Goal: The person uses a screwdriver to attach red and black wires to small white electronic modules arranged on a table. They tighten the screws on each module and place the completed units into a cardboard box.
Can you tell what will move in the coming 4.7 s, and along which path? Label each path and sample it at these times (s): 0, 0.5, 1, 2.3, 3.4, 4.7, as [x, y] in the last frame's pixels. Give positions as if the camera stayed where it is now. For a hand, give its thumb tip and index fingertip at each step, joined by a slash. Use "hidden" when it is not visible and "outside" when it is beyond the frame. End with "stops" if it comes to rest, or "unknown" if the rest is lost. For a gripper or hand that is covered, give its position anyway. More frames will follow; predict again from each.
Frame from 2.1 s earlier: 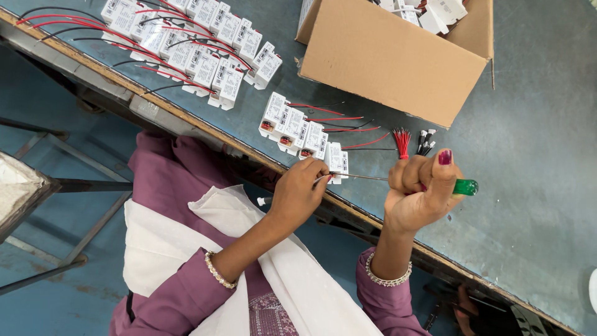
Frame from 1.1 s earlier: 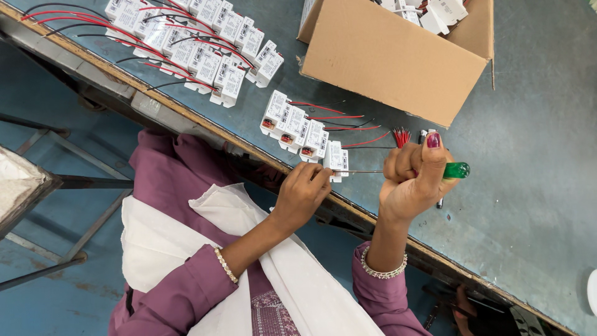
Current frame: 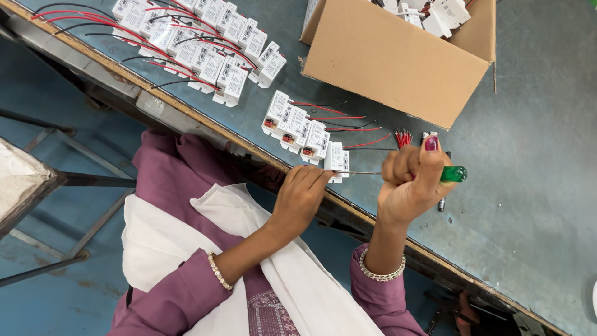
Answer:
green-handled screwdriver: [412, 174] [414, 176] [411, 178] [416, 176] [420, 178] [376, 217]
white module with red and black wires: [337, 161] [337, 161] [337, 161] [337, 161] [337, 161] [347, 185]
black and white connector wire: hidden [267, 203] [313, 177] [263, 204] [267, 200] hidden
left hand: [322, 185]/[330, 172] [326, 174]/[323, 171] [329, 177]/[321, 178] [326, 173]/[319, 178] [328, 176]/[323, 179] [338, 207]/[333, 212]
right hand: [436, 145]/[424, 178] [440, 149]/[426, 182] [434, 151]/[419, 185] [443, 150]/[430, 182] [449, 152]/[439, 185] [360, 189]/[352, 199]

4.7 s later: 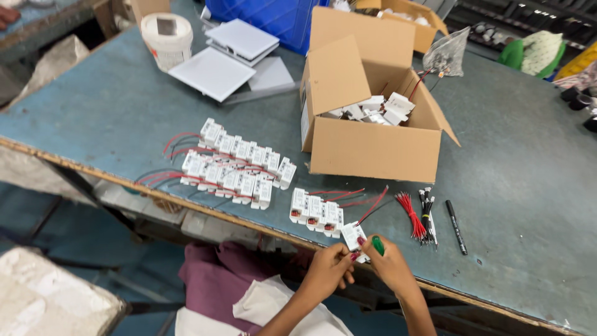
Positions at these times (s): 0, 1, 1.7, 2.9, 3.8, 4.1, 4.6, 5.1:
green-handled screwdriver: [383, 256] [447, 179] [452, 233] [352, 256] [321, 267] [345, 238] [385, 220] [367, 227]
white module with red and black wires: [332, 217] [332, 217] [332, 217] [332, 217] [332, 217] [322, 221] [321, 226] [321, 226]
black and white connector wire: hidden hidden hidden [301, 245] [296, 265] [291, 240] [294, 246] [294, 246]
left hand: [353, 258]/[351, 263] [285, 237]/[302, 237] [276, 253]/[286, 254] [288, 252]/[294, 246] [296, 233]/[298, 235] [300, 233]/[301, 234] [311, 240]/[311, 239] [312, 241]/[310, 241]
right hand: [363, 237]/[361, 249] [457, 142]/[443, 142] [434, 224]/[442, 230] [329, 240]/[321, 236] [309, 240]/[312, 240] [324, 234]/[330, 209] [394, 210]/[393, 221] [386, 205]/[385, 230]

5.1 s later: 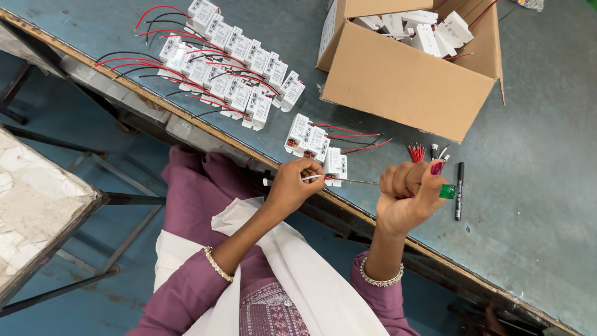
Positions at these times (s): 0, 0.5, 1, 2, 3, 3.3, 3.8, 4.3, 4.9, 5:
green-handled screwdriver: [403, 187] [402, 185] [396, 183] [405, 181] [398, 171] [401, 169] [400, 169] [403, 169] [410, 174] [410, 173]
black and white connector wire: [300, 178] [301, 179] [301, 179] [299, 181] [279, 194] [277, 195] hidden hidden [276, 202] [275, 202]
left hand: [322, 178]/[320, 177] [322, 178]/[319, 177] [323, 178]/[319, 177] [323, 179]/[321, 176] [327, 178]/[325, 169] [328, 179]/[328, 173] [331, 179]/[332, 171] [327, 184]/[329, 170] [332, 172]/[327, 178] [332, 172]/[327, 178]
right hand: [441, 170]/[421, 195] [440, 167]/[421, 194] [423, 160]/[409, 190] [440, 158]/[424, 189] [423, 142]/[413, 175] [426, 141]/[415, 173] [421, 141]/[410, 171] [426, 139]/[416, 173] [437, 145]/[424, 175] [438, 144]/[426, 174]

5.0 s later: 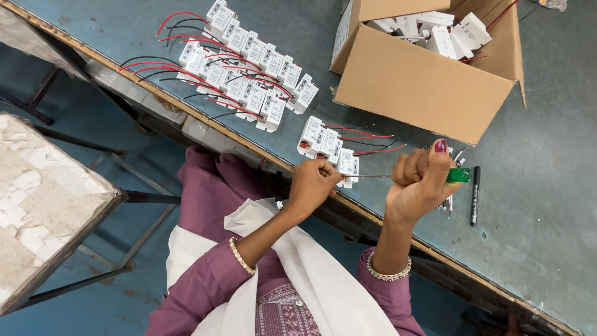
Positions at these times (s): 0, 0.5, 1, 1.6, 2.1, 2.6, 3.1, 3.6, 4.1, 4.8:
green-handled screwdriver: [416, 175] [407, 166] [419, 186] [466, 153] [512, 211] [470, 215] [479, 223] [409, 208] [383, 197] [364, 198]
white module with red and black wires: [348, 167] [348, 167] [365, 176] [485, 99] hidden hidden hidden hidden hidden hidden
black and white connector wire: [283, 203] [290, 193] [346, 153] [426, 96] hidden hidden hidden hidden hidden hidden
black and white connector wire: hidden hidden hidden hidden hidden hidden [459, 183] [367, 196] [350, 175] [338, 172]
left hand: [340, 175]/[335, 180] [345, 179]/[337, 186] [354, 178]/[351, 184] [364, 144]/[376, 147] [322, 146]/[334, 153] [316, 151]/[328, 159] [351, 180]/[357, 165] [356, 190]/[359, 191] [347, 177]/[352, 175] [332, 173]/[337, 171]
right hand: [444, 147]/[432, 177] [428, 131]/[427, 163] [406, 169]/[399, 190] [511, 98]/[484, 111] [480, 170]/[492, 183] [449, 199]/[452, 210] [458, 205]/[456, 208] [379, 199]/[377, 200] [365, 173]/[357, 171] [351, 169]/[347, 167]

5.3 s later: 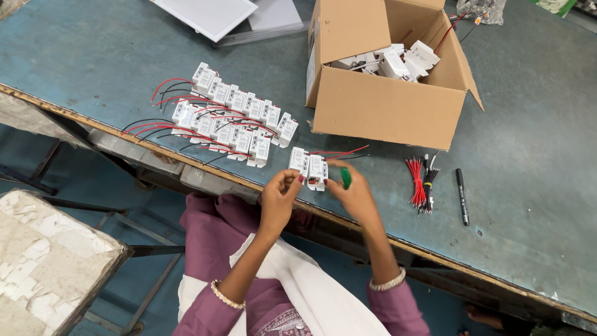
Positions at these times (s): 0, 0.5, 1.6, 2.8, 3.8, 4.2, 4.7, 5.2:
green-handled screwdriver: [349, 189] [369, 184] [379, 183] [376, 178] [374, 178] [363, 177] stops
black and white connector wire: [290, 185] [292, 198] [296, 200] [297, 200] [296, 201] [298, 203] [301, 203] [308, 203]
left hand: [299, 179]/[301, 177] [310, 193]/[308, 190] [316, 193]/[312, 192] [317, 194]/[313, 194] [314, 193]/[311, 193] [316, 194]/[310, 191] [318, 196]/[315, 191] [317, 197]/[316, 191]
right hand: [323, 179]/[326, 163] [346, 175]/[348, 168] [414, 159]/[396, 185] [396, 151]/[389, 181] [398, 151]/[388, 179] [375, 149]/[373, 178] stops

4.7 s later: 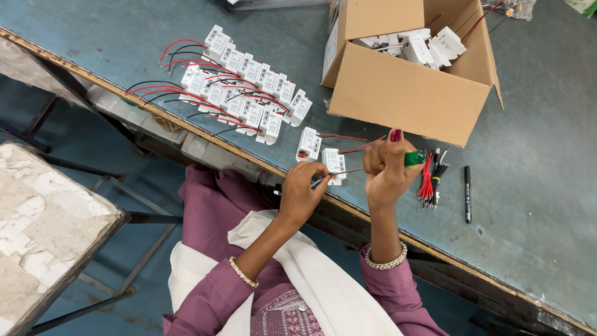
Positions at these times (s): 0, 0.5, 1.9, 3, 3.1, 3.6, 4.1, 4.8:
green-handled screwdriver: [384, 164] [384, 164] [386, 163] [393, 167] [395, 165] [422, 159] [367, 211] [480, 112]
white module with red and black wires: [334, 165] [334, 165] [334, 165] [334, 165] [334, 165] [334, 165] [351, 174] hidden
left hand: [327, 179]/[325, 174] [326, 180]/[326, 174] [325, 167]/[322, 171] [328, 171]/[319, 176] [328, 172]/[319, 178] [325, 173]/[322, 178] [335, 182]/[335, 185] [343, 165]/[349, 164]
right hand: [399, 135]/[392, 166] [398, 135]/[390, 165] [397, 135]/[390, 164] [406, 139]/[401, 169] [409, 137]/[403, 168] [435, 135]/[426, 165] [352, 174]/[353, 190] [518, 60]/[491, 66]

